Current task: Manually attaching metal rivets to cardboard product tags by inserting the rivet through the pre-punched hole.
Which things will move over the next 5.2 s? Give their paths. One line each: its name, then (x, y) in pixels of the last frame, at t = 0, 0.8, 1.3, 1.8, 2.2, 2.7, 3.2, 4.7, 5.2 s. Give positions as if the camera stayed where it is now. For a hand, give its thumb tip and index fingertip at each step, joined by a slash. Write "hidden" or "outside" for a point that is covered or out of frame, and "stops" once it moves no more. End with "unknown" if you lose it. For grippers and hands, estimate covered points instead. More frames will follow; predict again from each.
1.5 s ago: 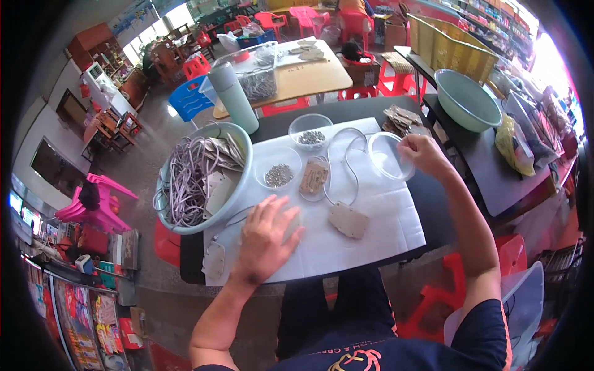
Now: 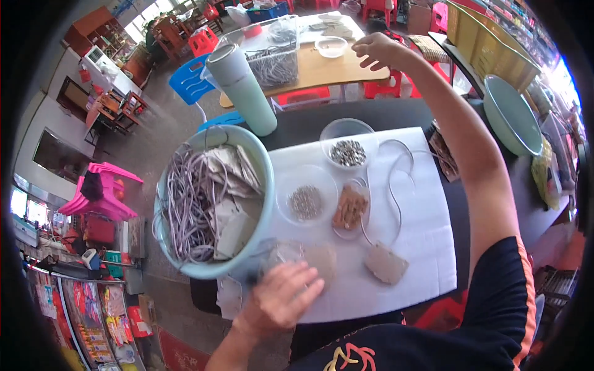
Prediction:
grey cardboard tag: (385, 264) (391, 283) (466, 249) (461, 265) (477, 291) stops
grey cardboard tag: (319, 262) (371, 286) (402, 297) (414, 292) (426, 313) (429, 321) stops
small stack of brown tags: (350, 208) (350, 208) (350, 208) (350, 208) (350, 208) (349, 208) (400, 211) (467, 258) (467, 258)
single grey cord: (394, 190) (394, 190) (394, 190) (394, 190) (394, 190) (394, 190) (404, 234) (488, 260) (488, 260)
thick bunch of cardboard tags: (442, 150) (442, 150) (442, 150) (442, 150) (442, 150) (442, 150) (442, 150) (460, 157) (447, 146)
left hand: (307, 293)/(319, 283) (342, 284)/(343, 272) (375, 286)/(376, 274) (394, 271)/(399, 253) (394, 285)/(406, 272) (385, 284)/(391, 274) (388, 285)/(394, 278) (385, 303)/(391, 293) (383, 306)/(391, 296)
right hand: (352, 49)/(353, 49) (381, 280)/(393, 239) (450, 236)/(467, 209) (439, 246)/(453, 220) (407, 245)/(407, 229) (347, 199)/(368, 180) (401, 193)/(399, 193) (477, 191)/(483, 175) (447, 182)/(447, 140)

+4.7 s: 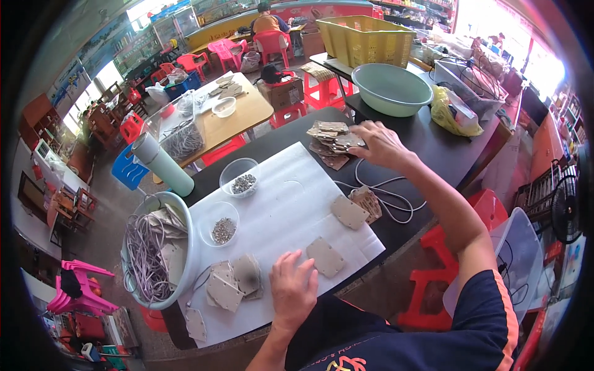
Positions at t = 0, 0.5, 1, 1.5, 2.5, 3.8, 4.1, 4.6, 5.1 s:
thick bunch of cardboard tags: (332, 138) (324, 135) (326, 130) (399, 71) (401, 99) stops
small bunch of cardboard tags: hidden hidden hidden (332, 136) (338, 148) (334, 155) (337, 146) (403, 86) hidden
pale cardboard tag: hidden hidden (322, 148) (322, 148) (322, 148) (343, 177) (343, 169) (394, 89) hidden
right hand: (351, 153)/(356, 140) (331, 163)/(318, 132) (328, 141)/(318, 130) (394, 75)/(391, 60) (323, 157)/(330, 134) (348, 171)/(346, 152) (346, 161)/(343, 151) (390, 76)/(411, 71) (394, 121)/(391, 115)

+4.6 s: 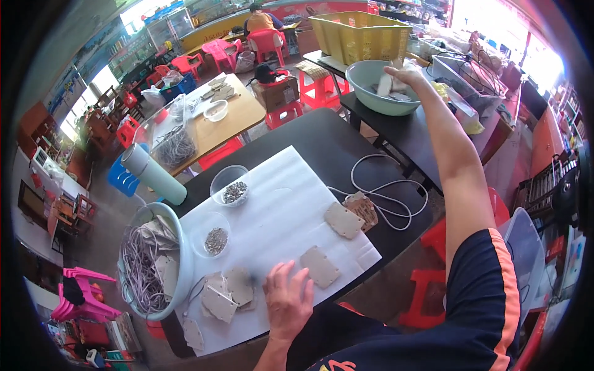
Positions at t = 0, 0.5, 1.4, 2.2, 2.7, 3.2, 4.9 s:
small stack of brown tags: (361, 210) (361, 210) (361, 210) (361, 210) (361, 210) (357, 210) (358, 229)
green plastic basin: (384, 87) (385, 95) (345, 132) stops
left hand: (308, 283)/(304, 271) (303, 286)/(303, 276) outside outside/(295, 370) (234, 328)/(222, 316) (250, 324)/(245, 313) (243, 319)/(232, 309)
right hand: (379, 72)/(401, 67) (384, 118)/(382, 111) (333, 160)/(328, 140) (250, 309)/(236, 301) (245, 311)/(241, 305) (351, 212)/(355, 205) (285, 268)/(280, 261)

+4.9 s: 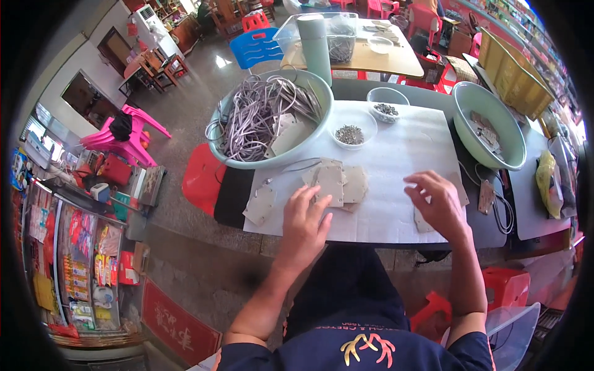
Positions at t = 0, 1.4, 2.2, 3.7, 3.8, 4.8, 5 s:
small stack of brown tags: (485, 197) (487, 194) (498, 210) (506, 223) (508, 225) (529, 180) (512, 148)
single grey cord: (501, 210) (501, 210) (510, 184) (513, 193) (508, 183) (443, 159) (488, 156)
left hand: (328, 215)/(330, 198) (439, 228)/(452, 219) (481, 199)/(488, 189) (503, 167)/(499, 165) (495, 145)/(492, 145) (398, 55)/(413, 63) (449, 55)/(459, 65)
right hand: (410, 191)/(409, 182) (482, 203)/(488, 194) (499, 198)/(494, 187) (504, 213)/(504, 211) (508, 216)/(509, 214) (534, 171)/(532, 167) (523, 134)/(533, 125)

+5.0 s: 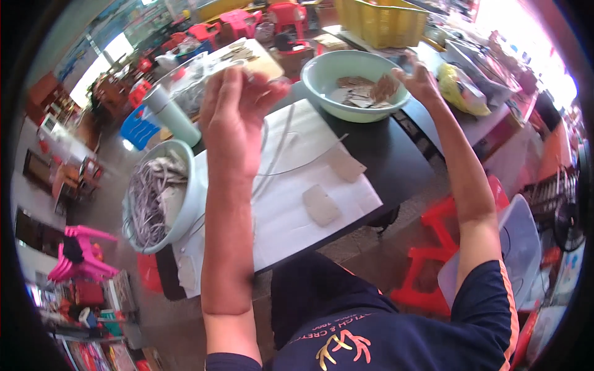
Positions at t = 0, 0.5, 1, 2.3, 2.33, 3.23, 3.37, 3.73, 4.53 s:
single grey cord: (277, 148) (170, 160) (112, 172) hidden hidden hidden hidden hidden hidden
tangled bundle of grey cords: (148, 202) (148, 202) (148, 202) (129, 207) (127, 206) (127, 211) stops
handful of grey cardboard tags: (173, 204) (173, 204) (173, 204) (173, 204) (173, 204) (141, 198) (145, 196) (141, 197) (128, 197)
right hand: (389, 68)/(398, 52) (341, 128)/(334, 118) (333, 144)/(329, 141) (172, 164)/(147, 147) (172, 163)/(148, 145) (167, 198)/(172, 195) (168, 192)/(171, 188) (166, 181)/(165, 178) (164, 225)/(169, 197)

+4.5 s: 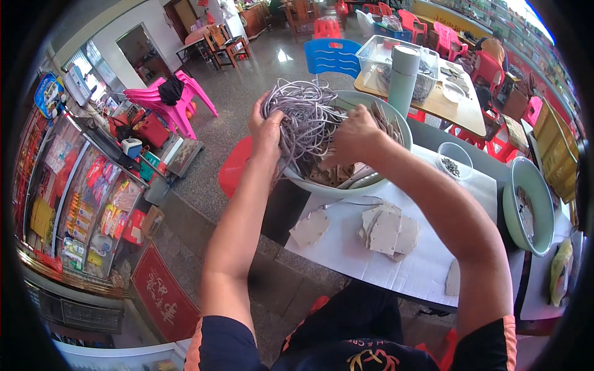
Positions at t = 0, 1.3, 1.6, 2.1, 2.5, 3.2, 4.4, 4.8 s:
tangled bundle of grey cords: (302, 119) (298, 117) (304, 116) (305, 117) (306, 116) (325, 111) (328, 125) (325, 118)
large bunch of brown tags: (332, 171) (319, 165) (315, 166) (319, 166) (326, 162) (355, 131) (422, 194) (414, 214)
left hand: (282, 113)/(273, 93) (276, 114)/(266, 96) (281, 116)/(273, 94) (283, 116)/(276, 94) (285, 115)/(280, 93) (305, 109)/(305, 90) (328, 137)/(327, 113) (388, 155)/(402, 145)
right hand: (327, 165)/(351, 147) (311, 184)/(339, 150) (313, 174)/(329, 154) (329, 165)/(333, 147) (340, 145)/(339, 113) (356, 125)/(355, 106) (428, 166)/(412, 149) (422, 186)/(404, 159)

